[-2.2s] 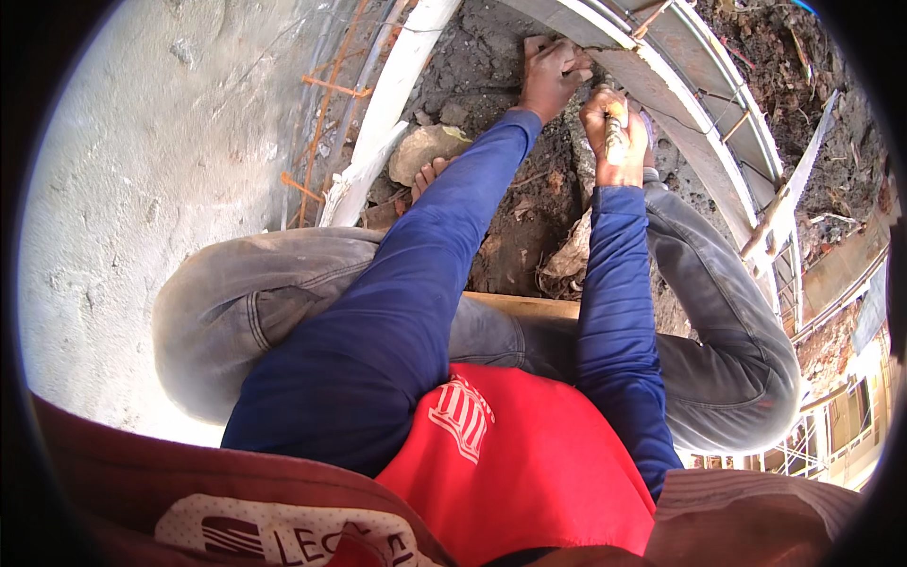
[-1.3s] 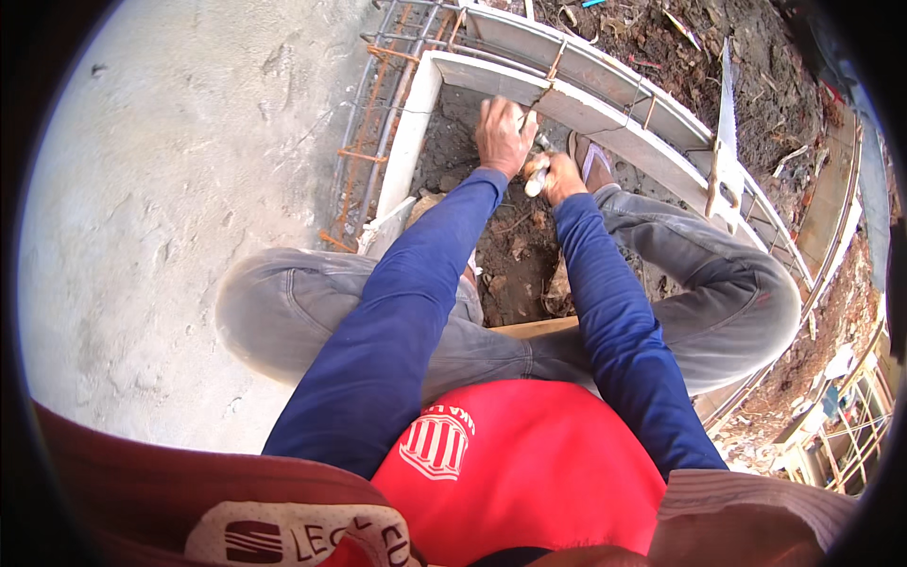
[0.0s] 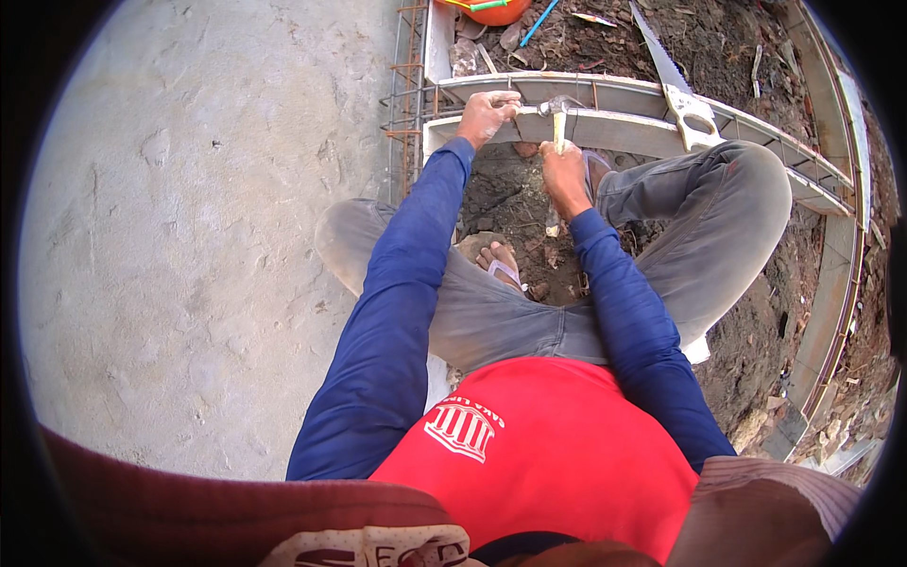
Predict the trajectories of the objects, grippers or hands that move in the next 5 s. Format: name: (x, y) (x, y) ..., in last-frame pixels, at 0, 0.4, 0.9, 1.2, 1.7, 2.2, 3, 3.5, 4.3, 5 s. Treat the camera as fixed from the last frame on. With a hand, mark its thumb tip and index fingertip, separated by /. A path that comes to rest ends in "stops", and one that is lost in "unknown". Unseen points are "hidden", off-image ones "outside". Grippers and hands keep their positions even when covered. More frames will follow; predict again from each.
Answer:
right hand: (544, 145)/(547, 153) (546, 140)/(544, 144) (550, 136)/(554, 136) (549, 128)/(554, 129) (544, 136)/(551, 144) (550, 133)/(551, 144) (542, 134)/(549, 143) (547, 130)/(549, 141) (540, 142)/(547, 150) (551, 132)/(556, 144)

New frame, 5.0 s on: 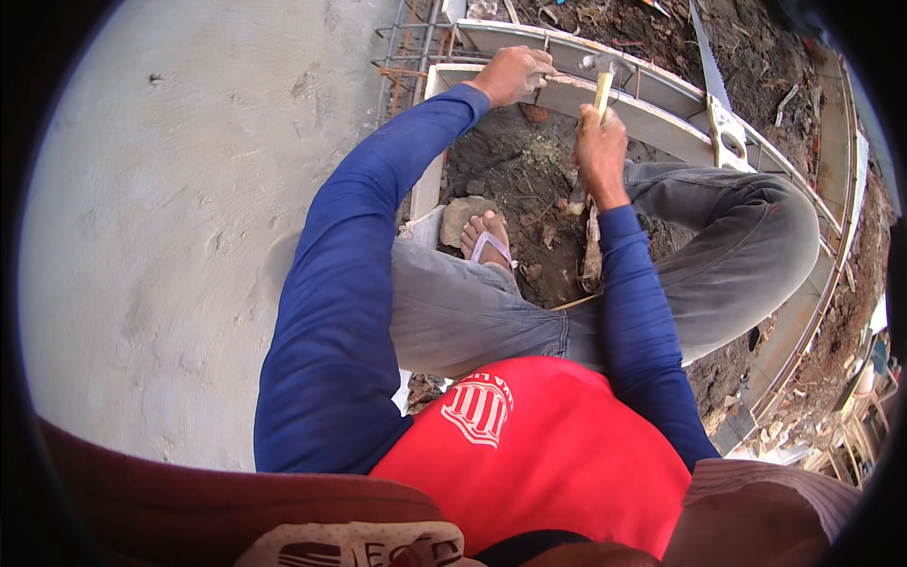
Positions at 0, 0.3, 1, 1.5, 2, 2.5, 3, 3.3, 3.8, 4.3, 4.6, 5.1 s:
claw hammer with pale yellow handle: (599, 108) (615, 95) (597, 90) (590, 70) (590, 63) (592, 65) (602, 119) (605, 118) (595, 124) (596, 123) (606, 125) (589, 120)
left hand: (543, 83)/(554, 73) (547, 85)/(558, 75) (547, 82)/(557, 71) (548, 81)/(557, 71) (551, 83)/(560, 72) (563, 80)/(560, 72) (561, 77)/(555, 73) (561, 78)/(557, 75) (559, 79)/(555, 75) (559, 77)/(557, 72) (548, 81)/(560, 71) (541, 82)/(550, 70)
right hand: (589, 109)/(587, 122) (606, 98)/(603, 118) (573, 83)/(587, 97) (570, 68)/(584, 78) (569, 64)/(585, 71) (570, 66)/(586, 74) (596, 107)/(586, 124) (598, 108)/(584, 123) (592, 110)/(583, 126) (592, 109)/(581, 123) (599, 110)/(586, 123) (581, 108)/(572, 124)

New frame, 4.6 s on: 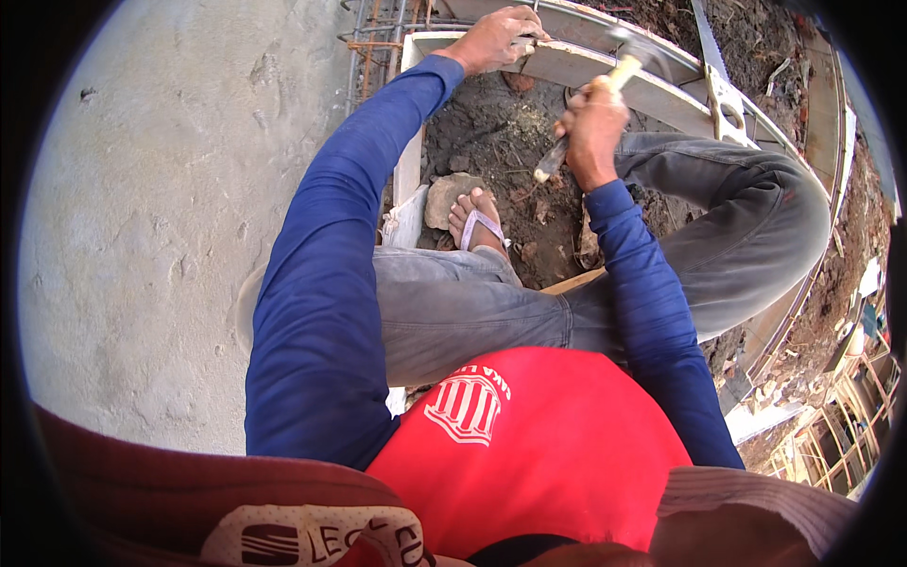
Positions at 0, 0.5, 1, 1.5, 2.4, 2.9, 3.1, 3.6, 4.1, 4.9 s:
claw hammer with pale yellow handle: (602, 94) (583, 89) (570, 94) (611, 88) (594, 85) (566, 90) (566, 87) (573, 89) (521, 160) (520, 150)
left hand: (531, 47)/(546, 37) (526, 49)/(535, 35) (528, 49)/(536, 41) (531, 48)/(538, 39) (486, 52)/(483, 35) (489, 44)/(482, 32) (491, 47)/(485, 36) (502, 49)/(499, 30) (395, 149)/(374, 159) (411, 184)/(390, 187)
right hand: (594, 78)/(580, 91) (574, 75)/(564, 93) (569, 80)/(561, 98) (586, 77)/(574, 93) (586, 72)/(572, 93) (559, 81)/(553, 100) (550, 83)/(549, 104) (558, 86)/(555, 106) (506, 152)/(507, 162) (450, 212)/(437, 188)

